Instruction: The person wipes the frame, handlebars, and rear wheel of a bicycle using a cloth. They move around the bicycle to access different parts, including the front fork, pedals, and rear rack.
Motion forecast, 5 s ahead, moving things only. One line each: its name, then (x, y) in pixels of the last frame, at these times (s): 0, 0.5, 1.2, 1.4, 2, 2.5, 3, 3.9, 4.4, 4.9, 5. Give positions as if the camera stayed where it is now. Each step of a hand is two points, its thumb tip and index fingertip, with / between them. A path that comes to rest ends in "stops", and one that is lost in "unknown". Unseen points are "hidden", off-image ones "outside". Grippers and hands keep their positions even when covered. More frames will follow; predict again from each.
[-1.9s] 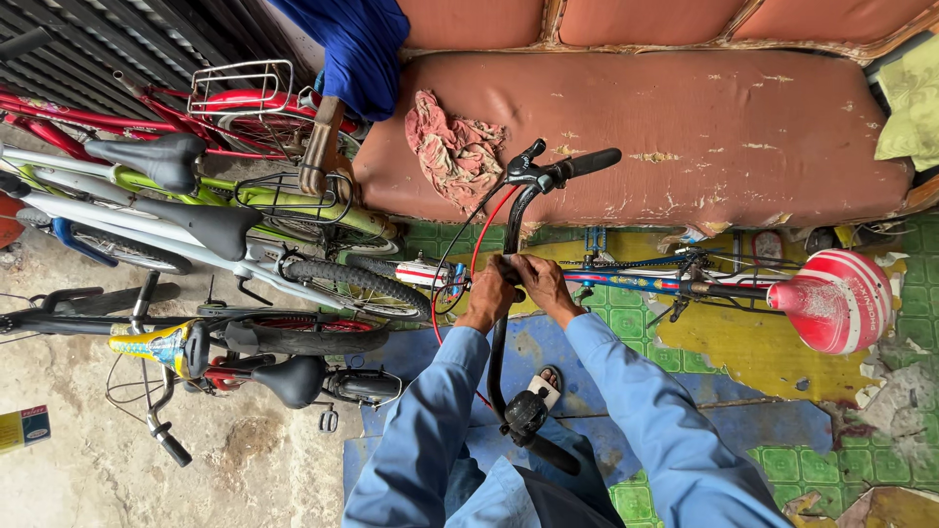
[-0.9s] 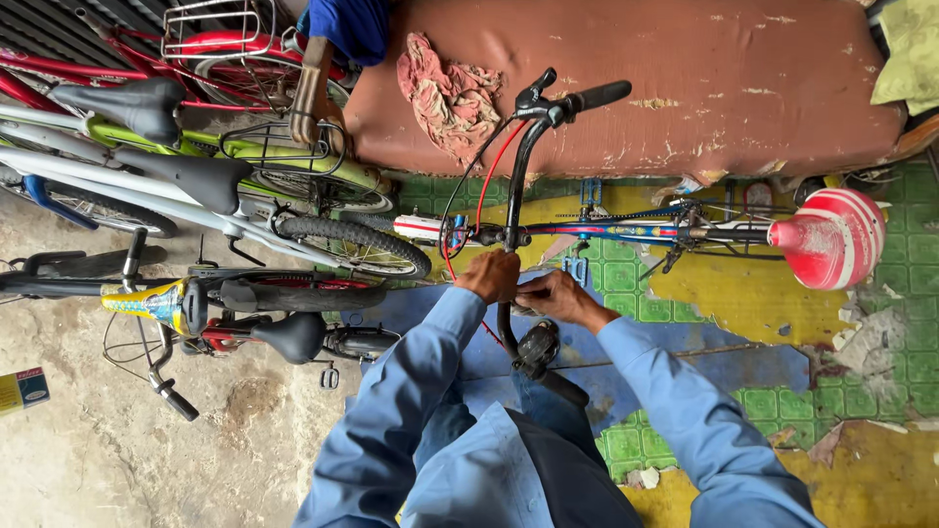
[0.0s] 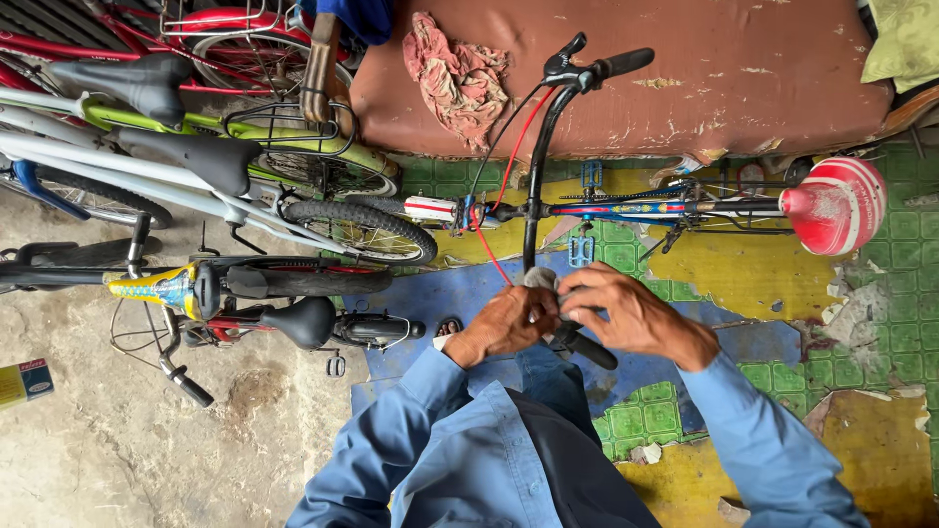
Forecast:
small grey cloth: (540, 282) (529, 301) (536, 323) (545, 307) (521, 282) (526, 282) (540, 289) (559, 322) (542, 322) (616, 348) (629, 322)
blue bicycle with red and white saddle: (631, 210) (626, 213) (608, 220) (609, 221) (628, 215) (635, 215) (637, 214) (646, 225) (663, 243) (647, 233) (647, 233)
left hand: (553, 324)/(549, 317) (538, 335)/(533, 328) (549, 338)/(539, 325) (534, 319)/(539, 311) (522, 298)/(517, 309) (532, 298)/(526, 304) (548, 322)/(542, 329) (565, 352)/(577, 339) (552, 363)/(557, 346) (542, 355)/(536, 350) (519, 330)/(519, 328)
right hand: (575, 314)/(570, 312) (553, 330)/(539, 325) (547, 328)/(537, 320) (541, 324)/(535, 282) (591, 327)/(605, 308) (625, 296)/(610, 299) (613, 313)/(602, 309) (606, 319)/(587, 306) (567, 343)/(568, 319) (663, 331)/(645, 335) (670, 305)/(651, 314)

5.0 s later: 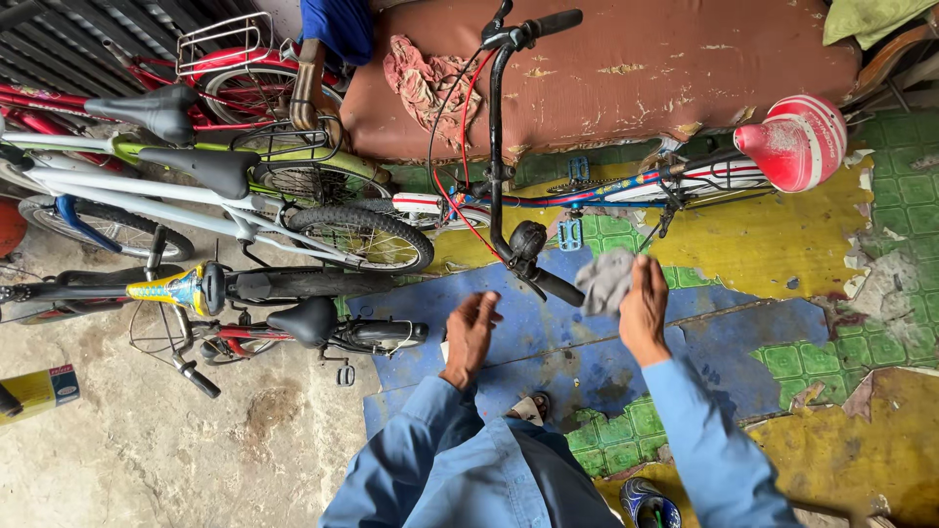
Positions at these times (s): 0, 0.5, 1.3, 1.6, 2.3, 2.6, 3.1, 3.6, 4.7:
small grey cloth: (605, 280) (504, 178) (510, 184) (499, 207) (500, 196) (490, 195) (520, 224) (466, 203) (526, 228)
blue bicycle with red and white saddle: (609, 189) (598, 178) (597, 170) (601, 172) (604, 173) (592, 174) (598, 178) (598, 174) (607, 177)
left hand: (495, 295)/(500, 299) (469, 266)/(481, 271) (478, 225)/(493, 232) (490, 213)/(497, 210) (515, 227)/(514, 226) (517, 231)/(513, 229) (518, 235)/(516, 234) (511, 230)/(486, 209) (454, 217)/(453, 175)
right hand: (641, 258)/(625, 270) (510, 164)/(513, 155) (515, 203)/(506, 183) (523, 228)/(499, 219) (502, 170)/(487, 183) (474, 176)/(472, 185) (506, 198)/(498, 207) (471, 211)/(462, 197) (526, 205)/(518, 206)

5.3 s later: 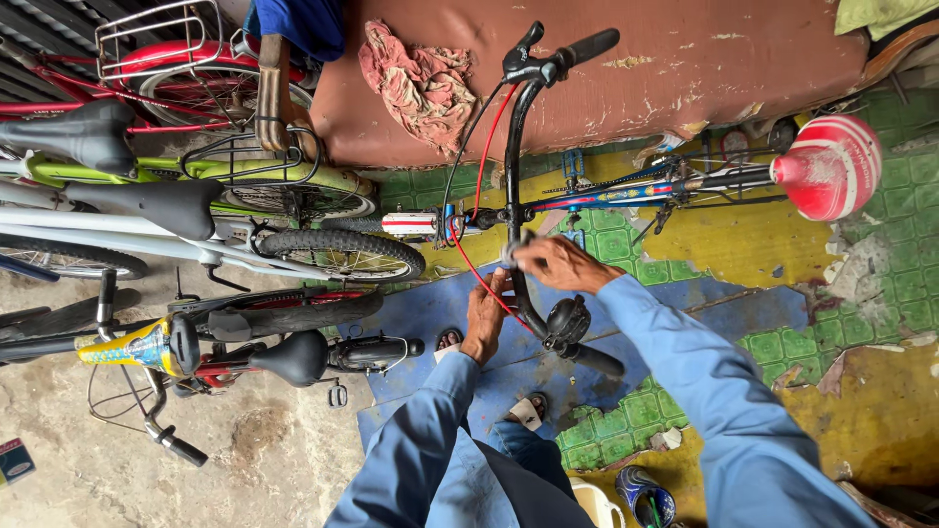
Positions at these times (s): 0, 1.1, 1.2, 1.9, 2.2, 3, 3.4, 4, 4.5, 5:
small grey cloth: (514, 251) (603, 332) (610, 338) (637, 323) (666, 340) (571, 331) (563, 325) (580, 341) (582, 349) (549, 364)
blue bicycle with red and white saddle: (616, 195) (632, 207) (632, 207) (632, 207) (632, 207) (630, 217) (612, 214) (609, 219) (626, 220) (618, 222)
left hand: (501, 265)/(516, 273) (584, 357)/(580, 350) (606, 359)/(597, 350) (642, 339)/(626, 336) (662, 365)/(637, 366) (544, 335)/(532, 327) (562, 320)/(545, 320) (567, 317)/(553, 318) (564, 325)/(550, 327) (548, 330)/(532, 327)
right hand: (524, 264)/(516, 255) (606, 318)/(595, 325) (616, 318)/(602, 327) (647, 329)/(646, 315) (677, 333)/(669, 323) (574, 340)/(604, 296) (566, 306)/(563, 298) (603, 328)/(598, 306) (611, 335)/(603, 317) (570, 354)/(553, 340)

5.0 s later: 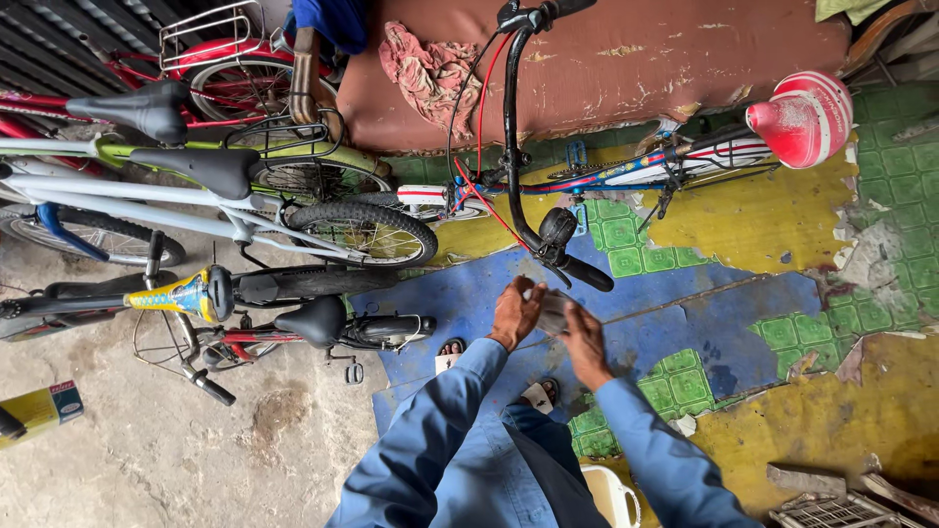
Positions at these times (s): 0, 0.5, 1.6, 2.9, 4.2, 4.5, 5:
small grey cloth: (550, 311) (503, 230) (486, 195) (731, 286) (884, 199) (927, 166) (912, 114)
blue bicycle with red and white saddle: (609, 176) (611, 166) (598, 166) (566, 182) stops
left hand: (548, 277)/(535, 280) (487, 258)/(475, 249) (473, 255)/(469, 254) (737, 270)/(721, 286) (919, 203)/(891, 201) outside/(921, 167) outside/(903, 116)
right hand: (569, 298)/(554, 290) (521, 218)/(513, 209) (493, 193)/(502, 187) (730, 289)/(731, 267) (897, 191)/(872, 187) (935, 159)/(906, 166) (917, 99)/(890, 111)

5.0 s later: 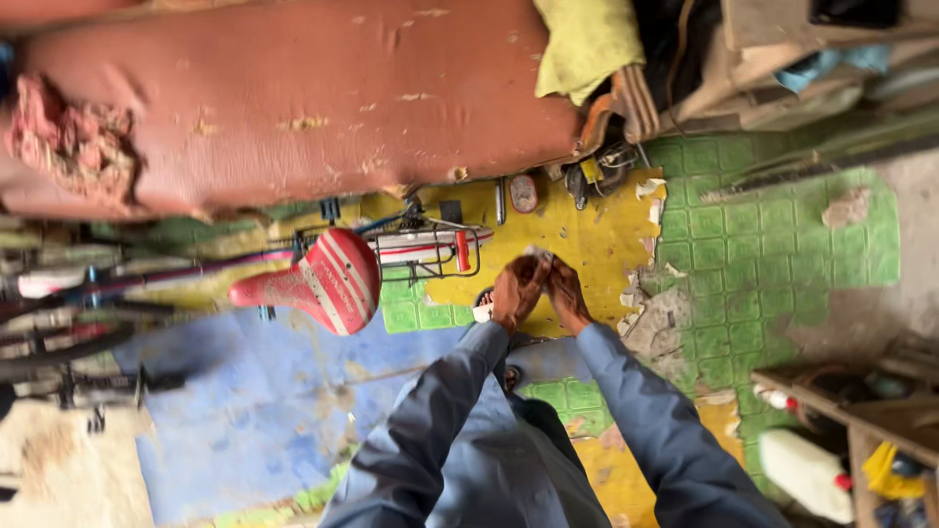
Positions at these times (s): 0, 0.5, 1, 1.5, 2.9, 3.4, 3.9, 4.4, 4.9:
small grey cloth: (537, 258) (477, 178) (457, 209) (456, 228) (477, 228) (470, 228) (473, 274) (464, 261) (434, 278)
blue bicycle with red and white saddle: (271, 261) (271, 261) (281, 258) (291, 259) (336, 251) (333, 254) (348, 280) (384, 291) (403, 293)
left hand: (556, 257)/(541, 253) (489, 171)/(475, 175) (434, 215)/(433, 214) (445, 253)/(441, 249) (457, 243)/(454, 255) (457, 242)/(454, 249) (453, 291)/(452, 295) (457, 310)/(455, 323) (465, 306)/(429, 305)
right hand: (537, 245)/(527, 246) (471, 168)/(477, 176) (444, 194)/(447, 198) (450, 229)/(442, 223) (484, 243)/(463, 228) (472, 247)/(459, 226) (474, 289)/(462, 273) (456, 270)/(453, 261) (433, 283)/(431, 282)

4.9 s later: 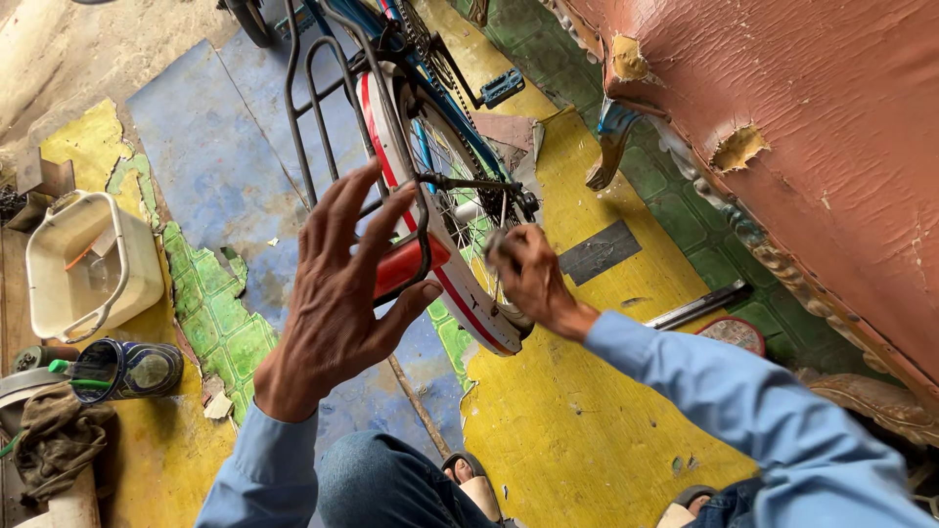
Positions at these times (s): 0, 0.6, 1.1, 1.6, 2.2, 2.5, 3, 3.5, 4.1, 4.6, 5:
small grey cloth: (500, 252) (471, 190) (491, 186) (512, 184) (423, 77) (456, 121) (486, 173) (546, 173) (547, 182) (564, 230) (541, 223)
blue bicycle with red and white saddle: (403, 103) (397, 88) (401, 81) (396, 68) (372, 52) (384, 62) (400, 83) (415, 108) (417, 104) (422, 113) (422, 111)
left hand: (442, 286)/(408, 193) (434, 206)/(429, 150) (422, 138)/(408, 97) (405, 140)/(391, 92) (412, 162)/(394, 107) (407, 163)/(392, 110) (481, 197)/(467, 142) (494, 300)/(493, 273) (499, 306)/(495, 280) stops
right hand: (492, 252)/(493, 252) (466, 198)/(464, 163) (490, 182)/(485, 169) (502, 175)/(491, 170) (410, 87)/(421, 81) (450, 128)/(448, 123) (493, 183)/(485, 171) (558, 161)/(545, 162) (544, 158)/(536, 161) (558, 202)/(553, 204) (538, 225)/(536, 192)

